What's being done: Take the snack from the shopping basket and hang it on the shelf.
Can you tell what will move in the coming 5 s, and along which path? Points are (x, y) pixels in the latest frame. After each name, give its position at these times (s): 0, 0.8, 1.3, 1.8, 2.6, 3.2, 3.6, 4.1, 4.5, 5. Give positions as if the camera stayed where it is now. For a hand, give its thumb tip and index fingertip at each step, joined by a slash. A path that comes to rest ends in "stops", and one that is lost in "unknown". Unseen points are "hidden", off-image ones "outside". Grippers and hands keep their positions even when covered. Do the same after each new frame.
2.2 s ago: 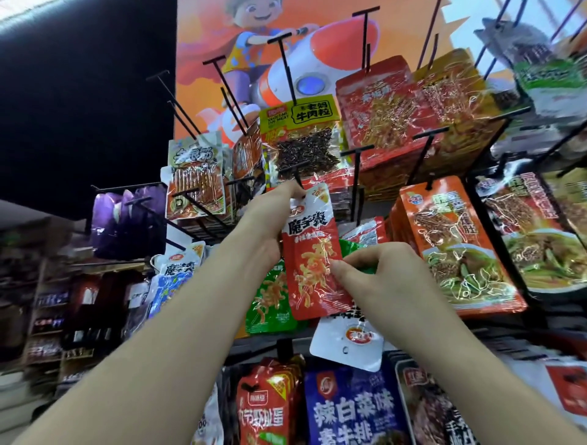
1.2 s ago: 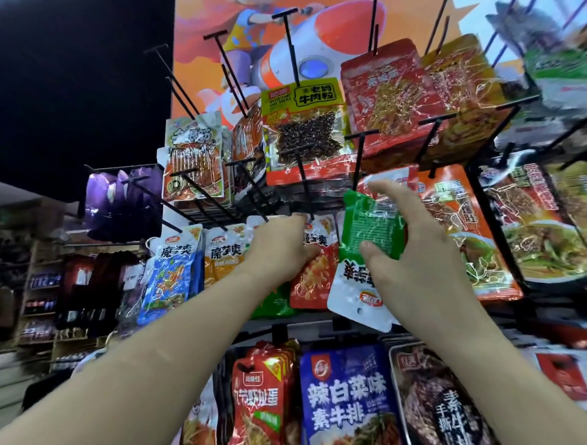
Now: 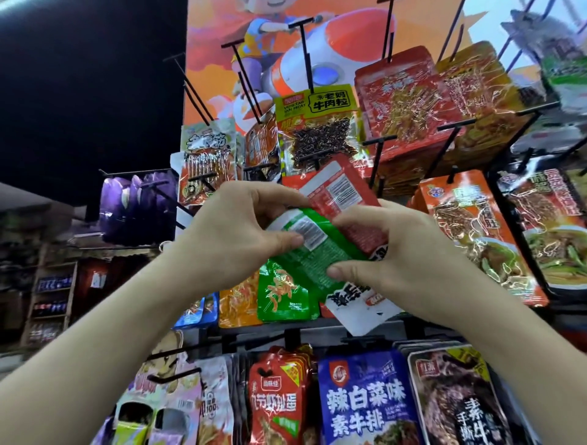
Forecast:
green konjac snack packet: (330, 266) (309, 240) (305, 216) (277, 271) (271, 255) (277, 259) (284, 269) (281, 282) stops
red konjac snack packet: (349, 216) (375, 273) (352, 249) (320, 273) (326, 262) (323, 273) (329, 270) (329, 268) (271, 281) (318, 300)
left hand: (304, 243)/(311, 204) (229, 237)/(255, 228) (283, 241)/(294, 218) (255, 210)/(264, 217) (267, 196)/(270, 198) (268, 211)/(262, 202) (285, 252)/(271, 213) (264, 267)/(278, 242) (227, 239)/(236, 245) (312, 236)/(312, 237)
right hand: (321, 284)/(317, 244) (334, 242)/(328, 255) (331, 193)/(336, 239) (281, 267)/(286, 290) (312, 240)/(298, 235) (285, 244)/(294, 265) (320, 262)/(306, 259) (320, 261)/(335, 222) (370, 239)/(338, 246) (326, 301)/(327, 224)

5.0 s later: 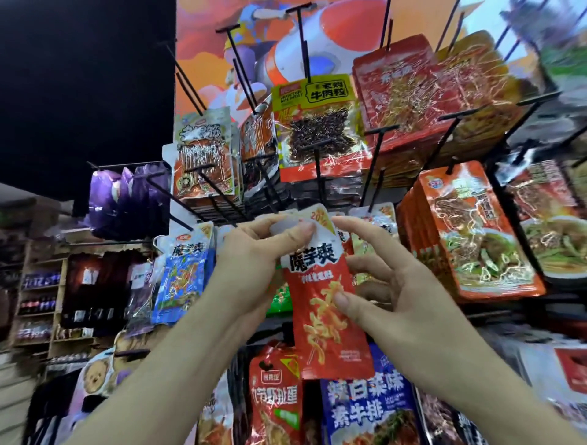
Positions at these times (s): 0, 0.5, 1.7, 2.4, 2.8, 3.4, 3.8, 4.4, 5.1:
red konjac snack packet: (323, 292) (329, 234) (342, 241) (336, 260) (323, 264) stops
left hand: (315, 227)/(315, 229) (328, 165)/(326, 170) (317, 177)/(317, 177) (304, 285)/(308, 229) (285, 260)/(286, 238) unknown
right hand: (330, 292)/(332, 215) (338, 245)/(329, 204) (330, 196)/(323, 173) (343, 242)/(332, 214) (332, 243)/(320, 229) unknown

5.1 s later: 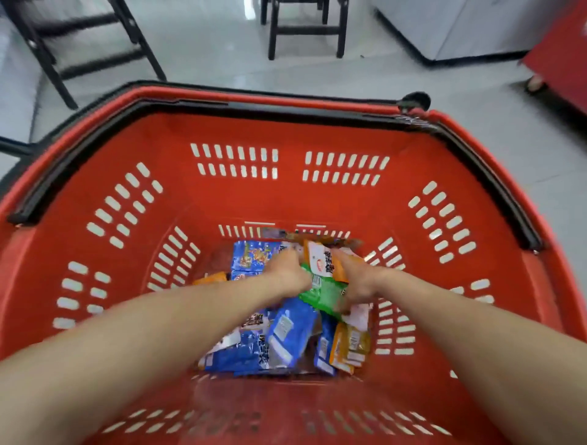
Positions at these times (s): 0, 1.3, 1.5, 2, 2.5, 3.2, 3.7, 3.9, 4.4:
green konjac snack packet: hidden hidden (260, 245) (229, 217) hidden hidden hidden hidden hidden
yellow konjac snack packet: hidden (291, 294) (299, 233) (245, 132) hidden hidden hidden hidden hidden
green konjac snack packet: hidden (356, 256) (343, 250) (289, 213) hidden hidden hidden hidden hidden
green konjac snack packet: (332, 295) (354, 220) (346, 213) (331, 171) hidden hidden hidden hidden hidden
left hand: (305, 285)/(306, 271) (262, 271)/(263, 272) (266, 248)/(245, 246) (238, 175)/(242, 188) unknown
right hand: (335, 312)/(332, 248) (352, 219)/(353, 214) (337, 216)/(334, 200) (316, 170)/(302, 157) unknown

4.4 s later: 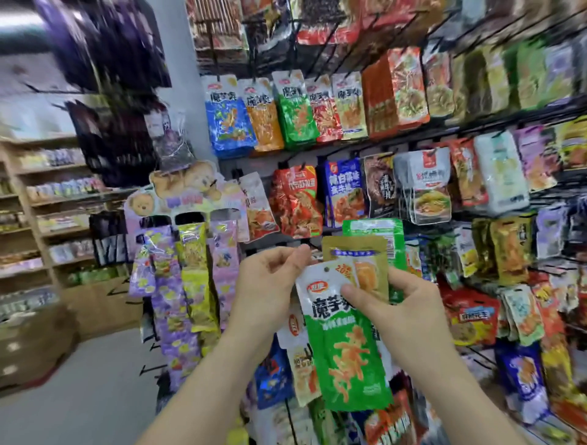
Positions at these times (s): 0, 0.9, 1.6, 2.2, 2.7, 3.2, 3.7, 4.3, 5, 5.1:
green konjac snack packet: (344, 335) (358, 170) (293, 92) (302, 96) (301, 96) (299, 100) (298, 99) (291, 110) (302, 99) (302, 99)
yellow konjac snack packet: (362, 280) (391, 141) (371, 107) (389, 108) (370, 118) (355, 127) (355, 124) (347, 122) (349, 93) (342, 81)
green konjac snack packet: (295, 326) (347, 171) (341, 120) (359, 123) (346, 135) (330, 146) (327, 140) (321, 140) (337, 127) (339, 125)
green konjac snack packet: (385, 252) (401, 108) (385, 66) (386, 61) (354, 73) (345, 85) (349, 80) (344, 83) (375, 98) (374, 98)
left hand: (312, 243)/(316, 268) (356, 121)/(357, 128) (299, 40)/(293, 42) (296, 47)/(300, 49) (295, 46)/(304, 52) (304, 96)/(296, 49) (303, 72)/(292, 40) (300, 86)/(286, 67) (341, 110)/(335, 82) (327, 96)/(328, 74)
right hand: (340, 287)/(344, 280) (375, 136)/(373, 129) (360, 80)/(357, 92) (374, 94)/(372, 50) (350, 107)/(339, 67) (337, 112)/(332, 78) (338, 101)/(341, 66) (329, 102)/(331, 68) (375, 63)/(375, 51) (372, 69)/(377, 54)

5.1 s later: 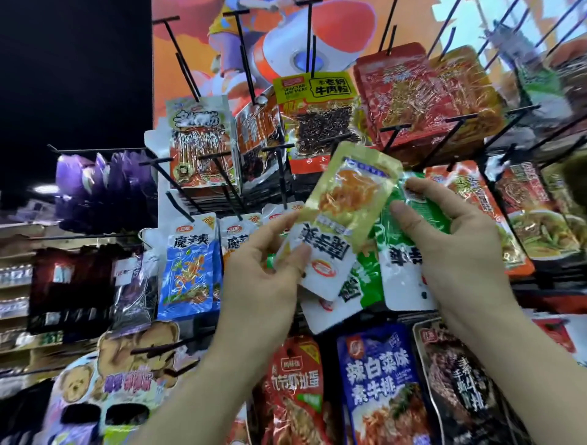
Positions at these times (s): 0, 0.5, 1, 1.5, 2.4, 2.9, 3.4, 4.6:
yellow konjac snack packet: (339, 220) (344, 332) (393, 328) (420, 223) (399, 218) (393, 233) (398, 242) (393, 264)
green konjac snack packet: (347, 289) (411, 419) (452, 429) (444, 328) (494, 348) (509, 325) (482, 304) (313, 277)
green konjac snack packet: (408, 243) (415, 318) (474, 339) (501, 252) (520, 265) (546, 252) (545, 244) (436, 297)
left hand: (314, 245)/(313, 212) (305, 254)/(316, 219) (348, 241)/(354, 247) (411, 157)/(411, 156) (404, 152)/(393, 160) (381, 202)/(378, 176) (404, 214)/(392, 203) (285, 216)/(305, 207)
right hand: (394, 199)/(401, 175) (377, 301)/(358, 290) (426, 326)/(410, 311) (452, 230)/(462, 221) (469, 247)/(450, 218) (510, 218)/(499, 203) (517, 222)/(524, 171) (398, 285)/(398, 270)

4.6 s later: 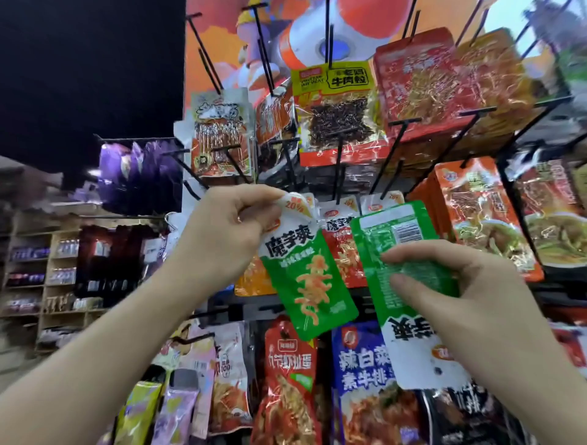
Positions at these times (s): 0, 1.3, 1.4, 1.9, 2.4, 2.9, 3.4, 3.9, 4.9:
green konjac snack packet: (303, 266) (290, 227) (293, 231) (296, 241) (287, 245) (287, 245) hidden hidden hidden
green konjac snack packet: (415, 294) (348, 221) (347, 226) (360, 230) (359, 188) (346, 271) (308, 246) (302, 230) (302, 239)
left hand: (282, 207)/(297, 200) (288, 170)/(293, 179) (286, 174)/(293, 183) (298, 211)/(289, 184) (311, 208)/(314, 187) (316, 231)/(314, 224) (297, 174)/(295, 171) (286, 167)/(289, 172) (309, 240)/(277, 190)
right hand: (381, 279)/(378, 265) (314, 200)/(316, 182) (312, 205)/(313, 185) (365, 209)/(333, 193) (342, 200)/(338, 235) (342, 204)/(351, 166) (306, 181)/(316, 178) (300, 171)/(308, 168) (309, 231)/(302, 186)

